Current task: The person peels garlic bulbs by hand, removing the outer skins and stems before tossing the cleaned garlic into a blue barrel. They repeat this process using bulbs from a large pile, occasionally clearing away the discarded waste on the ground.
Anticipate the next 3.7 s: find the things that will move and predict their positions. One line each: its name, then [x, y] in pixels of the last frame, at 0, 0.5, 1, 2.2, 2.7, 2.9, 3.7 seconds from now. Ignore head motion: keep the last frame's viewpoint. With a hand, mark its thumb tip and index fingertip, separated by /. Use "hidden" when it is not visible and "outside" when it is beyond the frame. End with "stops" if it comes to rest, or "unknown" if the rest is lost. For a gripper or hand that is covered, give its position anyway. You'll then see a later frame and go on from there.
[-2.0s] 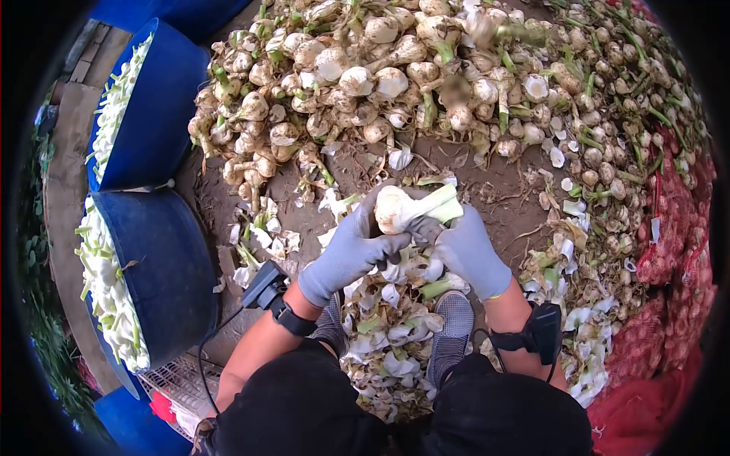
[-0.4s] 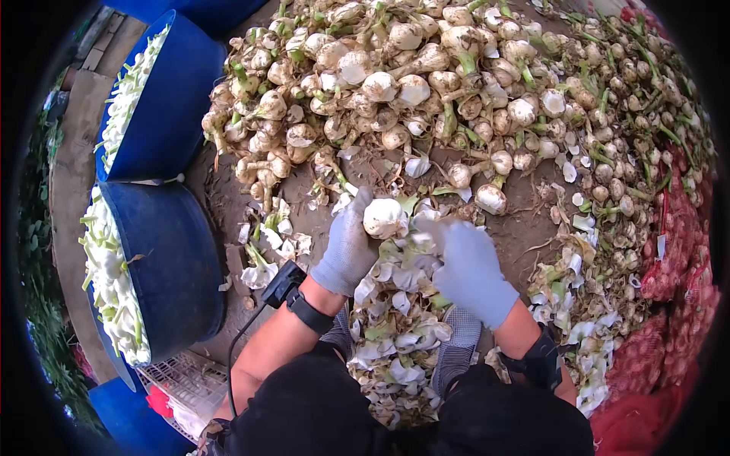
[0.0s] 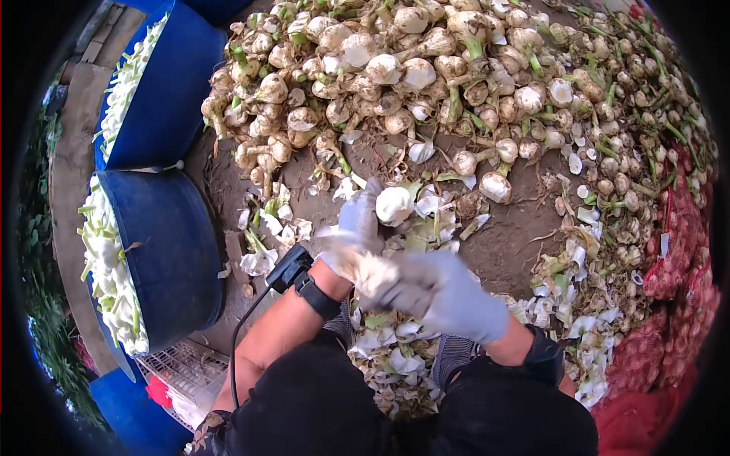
garlic bulb with stem: [394, 205] [418, 222] [81, 64] hidden hidden hidden hidden
garlic bulb with stem: [495, 186] [495, 186] [495, 186] [431, 220] [417, 218] [420, 218] [428, 208]
left hand: [375, 181]/[397, 192] [404, 204]/[400, 211] [160, 88]/[199, 57] [446, 253]/[443, 193] [430, 255]/[435, 187] [438, 243]/[443, 190] [435, 238]/[425, 176]
right hand: [386, 301]/[381, 288] [439, 210]/[438, 208] [504, 210]/[510, 197] [459, 206]/[454, 246] [448, 234]/[444, 242] [446, 218]/[442, 230] [457, 214]/[446, 214]

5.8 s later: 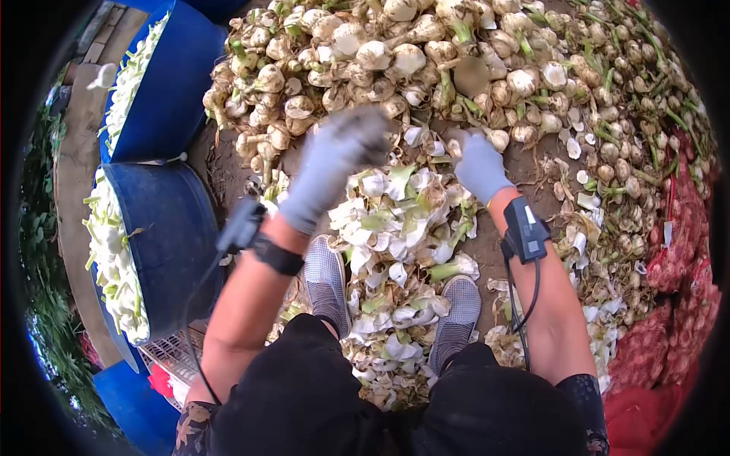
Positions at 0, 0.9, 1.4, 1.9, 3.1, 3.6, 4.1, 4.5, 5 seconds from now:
garlic bulb with stem: [455, 148] [426, 185] [413, 193] [422, 192] [396, 185] [98, 67] hidden hidden hidden
garlic bulb with stem: [497, 139] [497, 139] [497, 139] [497, 139] [497, 139] [484, 167] [465, 203] [452, 204] [430, 181]
left hand: [383, 128]/[386, 116] [404, 212]/[402, 173] [431, 226]/[428, 174] [402, 177]/[439, 169] [370, 167]/[399, 173] [224, 73]/[244, 50] [451, 227]/[455, 186] [435, 213]/[435, 185] [427, 196]/[424, 175]
right hand: [459, 159]/[458, 135] [449, 197]/[445, 183] [444, 183]/[435, 210] [441, 197]/[437, 189] [434, 220]/[435, 179] [481, 147]/[472, 135] [470, 183]/[453, 196] [453, 205]/[451, 229] [447, 200]/[441, 198]

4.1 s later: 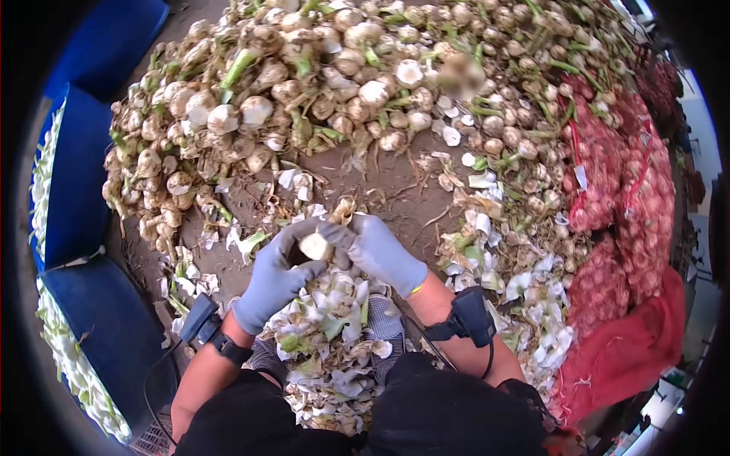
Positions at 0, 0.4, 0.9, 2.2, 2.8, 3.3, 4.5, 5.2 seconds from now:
garlic bulb with stem: [315, 245] [300, 250] [290, 232] [267, 237] [258, 239] hidden hidden hidden
garlic bulb with thick green stem: [392, 141] [392, 141] [392, 141] [392, 141] [392, 141] [388, 140] [302, 251] [272, 244]
left hand: [324, 264]/[318, 224] [299, 260]/[301, 229] [287, 246]/[291, 221] [248, 236]/[260, 215] [237, 242]/[248, 219] [197, 187]/[216, 165] [317, 268]/[303, 225] [275, 256]/[274, 222]
right hand: [324, 220]/[317, 235] [320, 244]/[328, 264] [313, 241]/[309, 239] [347, 223]/[353, 194] [352, 221]/[350, 216] [390, 150]/[391, 135] [311, 235]/[314, 248] [293, 247]/[290, 243]

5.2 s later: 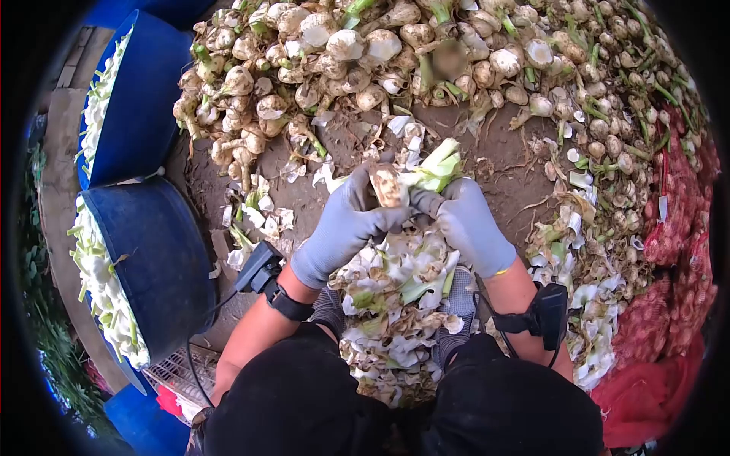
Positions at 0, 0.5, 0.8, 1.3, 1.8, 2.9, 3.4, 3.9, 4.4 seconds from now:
garlic bulb with thick green stem: [389, 188] [393, 185] [400, 189] [424, 195] [403, 202] hidden hidden hidden hidden
garlic bulb with stem: hidden hidden hidden hidden hidden hidden [549, 146] [486, 175] [412, 195]
left hand: [400, 201]/[396, 164] [393, 202]/[393, 162] [415, 214]/[396, 168] [414, 209]/[416, 166] [393, 198]/[399, 153] [194, 76]/[241, 47] [419, 265]/[424, 249] [425, 209]/[424, 164] [422, 213]/[420, 167]
right hand: [413, 196]/[407, 191] [445, 190]/[442, 174] [431, 207]/[427, 172] [448, 223]/[446, 201] [426, 215]/[439, 207] [561, 130]/[570, 129] [549, 161]/[551, 140] [496, 163]/[484, 154] [438, 176]/[430, 204]

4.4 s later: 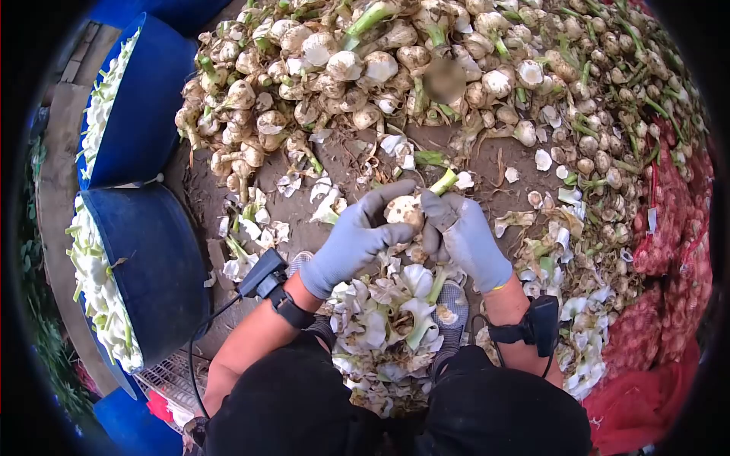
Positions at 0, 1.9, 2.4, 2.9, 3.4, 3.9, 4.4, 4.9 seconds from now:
garlic bulb with stem: [404, 212] [102, 87] hidden hidden hidden hidden hidden hidden
garlic bulb with stem: [525, 133] [525, 133] [477, 171] [411, 218] [395, 200] [396, 201] [320, 162] [349, 191]
left hand: [413, 230]/[411, 186] [116, 139]/[147, 90] [424, 210]/[415, 161] [421, 248]/[417, 194] [404, 209]/[415, 181] [401, 205]/[394, 169] [290, 154]/[327, 144] [339, 179]/[353, 182]
right hand: [428, 195]/[421, 221] [480, 173]/[471, 160] [495, 161]/[491, 162] [428, 207]/[422, 233] [417, 212]/[410, 201] [404, 230]/[394, 224] [440, 258]/[444, 248] [376, 241]/[375, 222]

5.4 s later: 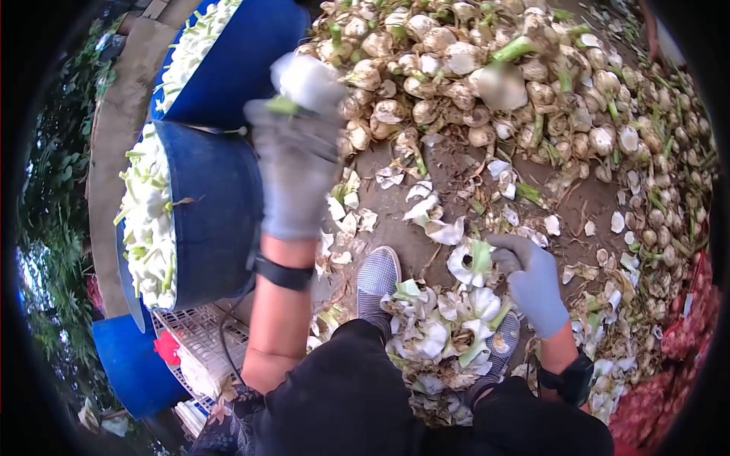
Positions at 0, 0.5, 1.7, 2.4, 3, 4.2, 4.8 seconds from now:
garlic bulb with stem: hidden [341, 146] [477, 242] [469, 259] [405, 185] hidden hidden
small garlic bulb with stem: hidden hidden [328, 163] [328, 163] [328, 163] [471, 207] [511, 247]
left hand: [316, 125]/[343, 114] [355, 156]/[333, 141] [481, 255]/[492, 219] [465, 214]/[464, 203] [378, 173]/[409, 167] [464, 214]/[462, 187] [517, 267]/[525, 238]
right hand: [512, 264]/[492, 243] [513, 262]/[500, 248] [497, 258]/[500, 251] [493, 266]/[485, 251] [475, 340]/[459, 334] [502, 245]/[497, 230] [528, 237]/[512, 243]

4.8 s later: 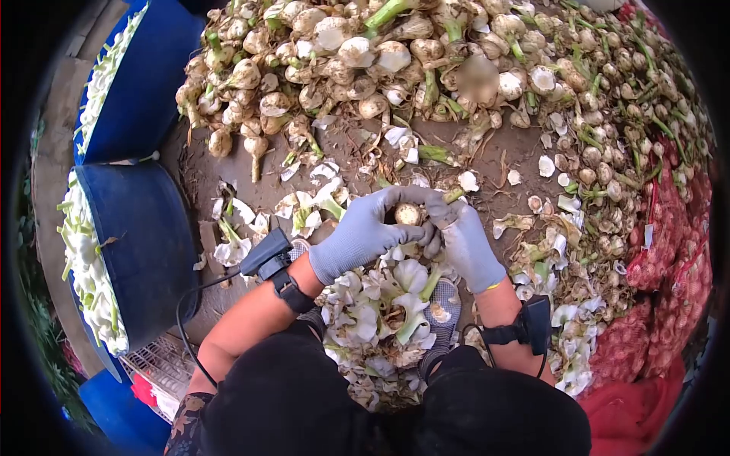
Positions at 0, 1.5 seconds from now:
small garlic bulb with stem: [407, 214] [351, 213]
left hand: [422, 234]/[427, 201] [351, 196]/[375, 185]
right hand: [429, 199]/[417, 209] [398, 257]/[394, 247]

